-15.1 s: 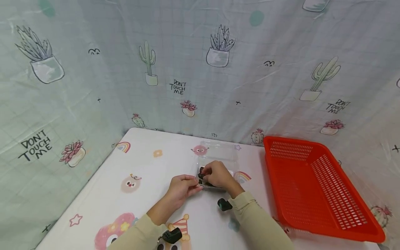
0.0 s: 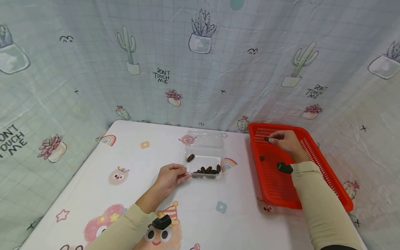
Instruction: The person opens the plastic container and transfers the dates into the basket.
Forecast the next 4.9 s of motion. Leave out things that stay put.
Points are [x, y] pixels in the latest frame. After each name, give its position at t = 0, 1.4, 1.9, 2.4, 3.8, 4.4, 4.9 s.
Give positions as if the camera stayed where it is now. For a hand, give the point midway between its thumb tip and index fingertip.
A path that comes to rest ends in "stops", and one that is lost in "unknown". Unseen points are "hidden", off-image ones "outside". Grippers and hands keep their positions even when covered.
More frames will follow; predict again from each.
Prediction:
dark brown date: [267, 139] [264, 143] [262, 147] [261, 150] hidden [261, 155] [261, 155]
right hand: [268, 139] [265, 144] [264, 147] [263, 150] [234, 130] [199, 152] [193, 172]

